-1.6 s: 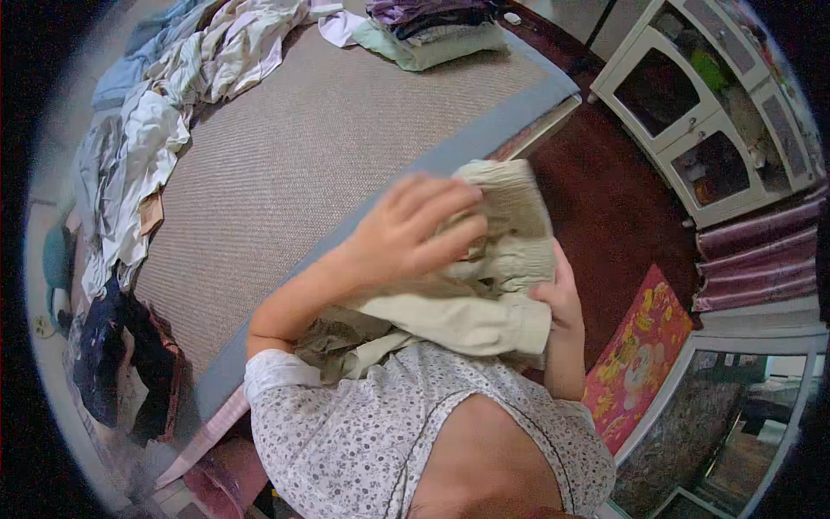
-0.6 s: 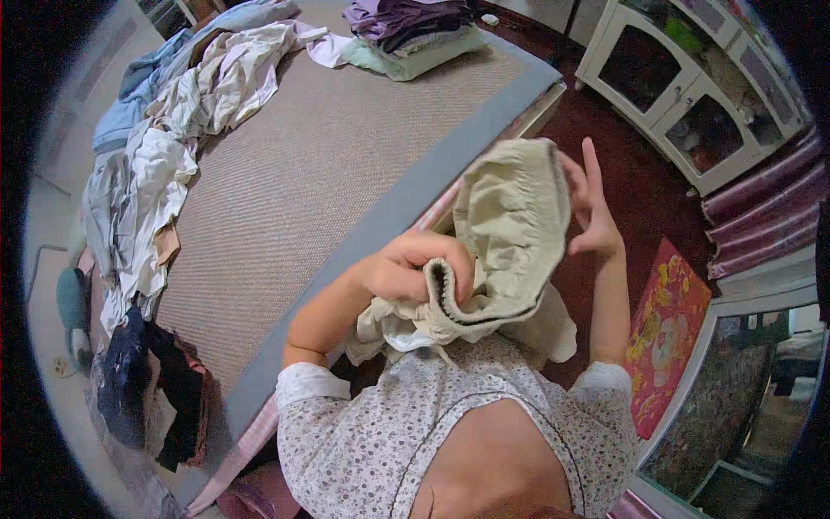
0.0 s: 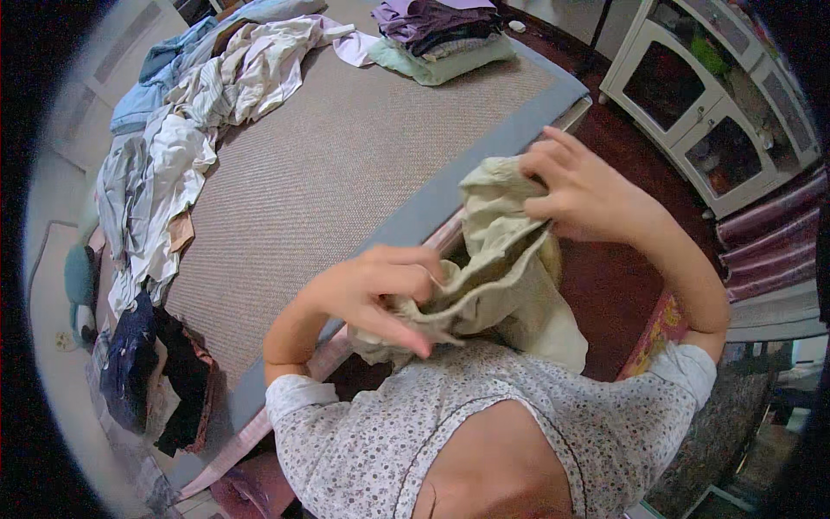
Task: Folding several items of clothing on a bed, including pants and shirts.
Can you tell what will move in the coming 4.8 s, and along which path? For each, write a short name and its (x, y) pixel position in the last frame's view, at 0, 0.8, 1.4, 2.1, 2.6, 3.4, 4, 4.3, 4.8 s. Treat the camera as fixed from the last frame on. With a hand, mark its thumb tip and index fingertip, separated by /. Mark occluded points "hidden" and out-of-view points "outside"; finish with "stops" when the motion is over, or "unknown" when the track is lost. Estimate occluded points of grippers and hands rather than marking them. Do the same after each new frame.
light khaki shorts: (499, 272) (450, 276) (499, 263) (505, 300) (482, 323) (486, 317) (490, 255) stops
left hand: (418, 348)/(413, 307) (343, 304)/(317, 300) (338, 172)/(302, 180) (384, 343)/(374, 325) (393, 412)/(405, 373) (391, 371)/(402, 350) (494, 279)/(492, 248) (499, 280)/(488, 236) (490, 294)/(493, 270)
right hand: (556, 224)/(540, 212) (550, 191)/(557, 170) (709, 214)/(705, 199) (603, 367)/(600, 334) (575, 424)/(563, 388) (576, 402)/(580, 369) (507, 290)/(527, 269) (503, 292)/(526, 259) (505, 298)/(528, 274)

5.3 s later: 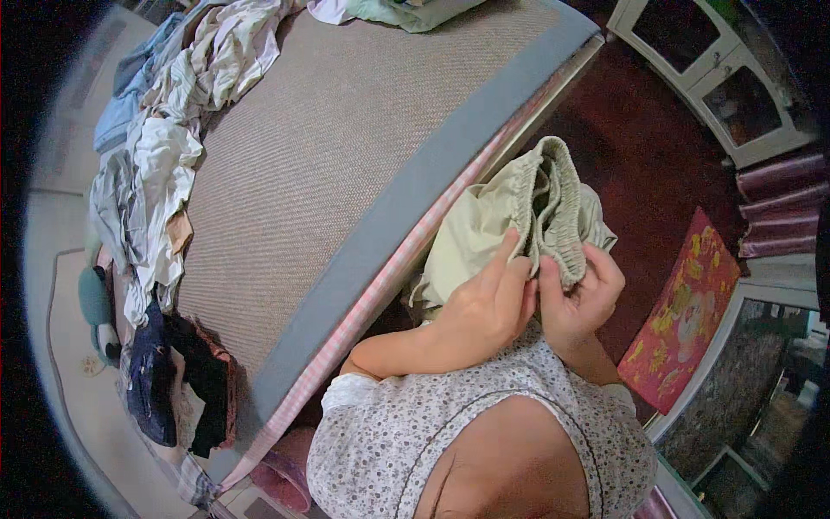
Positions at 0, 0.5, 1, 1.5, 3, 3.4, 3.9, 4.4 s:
light khaki shorts: (512, 223) (513, 227) (520, 226) (525, 233) (515, 252) (519, 254) (523, 256) (511, 252)
left hand: (531, 287)/(519, 265) (522, 295)/(521, 249) (531, 304)/(520, 253) (519, 293)/(518, 250) (503, 286)/(514, 248) (481, 272)/(490, 228) (465, 280)/(489, 232) (488, 294)/(495, 273)
right hand: (534, 268)/(576, 245) (524, 301)/(546, 261) (539, 296)/(542, 261) (581, 302)/(567, 279) (570, 231)/(572, 227) (562, 240)/(567, 226) (598, 252)/(604, 248) (569, 271)/(559, 259)

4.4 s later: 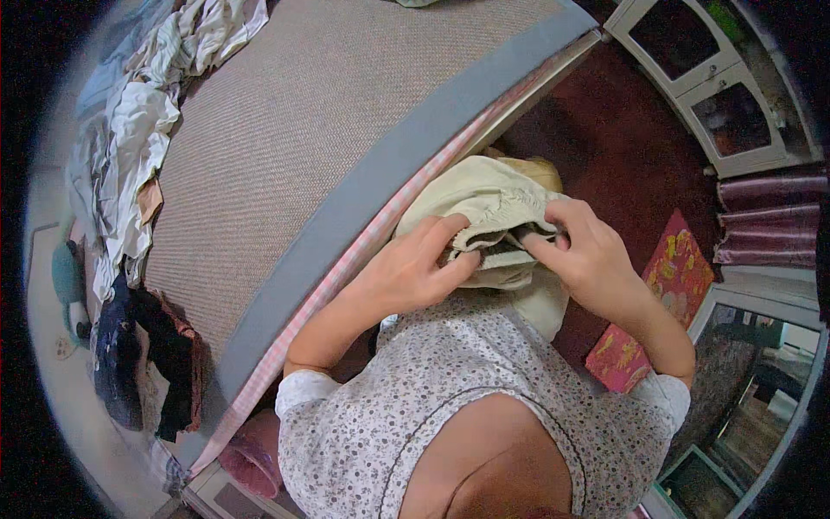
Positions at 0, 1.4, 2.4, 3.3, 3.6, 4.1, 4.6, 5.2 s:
light khaki shorts: (493, 231) (488, 235) (498, 250) (558, 265) (541, 266) (520, 253) (507, 251) (517, 245)
left hand: (467, 274)/(476, 252) (475, 288)/(457, 250) (441, 293)/(429, 270) (523, 282)/(541, 257) (510, 273)/(510, 248) (470, 271)/(449, 262) (481, 361)/(495, 307) (462, 299)/(450, 279)
right hand: (553, 255)/(542, 242) (539, 271)/(539, 260) (560, 311)/(572, 294) (566, 281)/(578, 269) (559, 278)/(572, 265) (563, 293)/(588, 288) (573, 259)/(599, 262) (572, 274)/(596, 278)

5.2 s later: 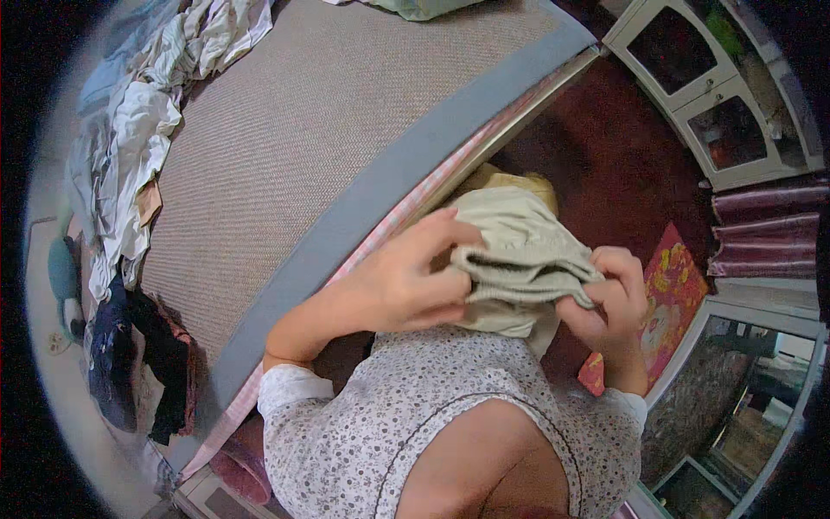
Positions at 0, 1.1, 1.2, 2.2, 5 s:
light khaki shorts: (512, 259) (510, 269) (508, 268) (530, 281) outside
left hand: (458, 312)/(447, 292) (478, 321)/(474, 271) (470, 323)/(474, 276) (480, 343)/(511, 308) (216, 67)/(195, 47)
right hand: (566, 288)/(589, 292) (570, 316)/(576, 303) (571, 319)/(579, 307) (587, 340)/(598, 327) outside

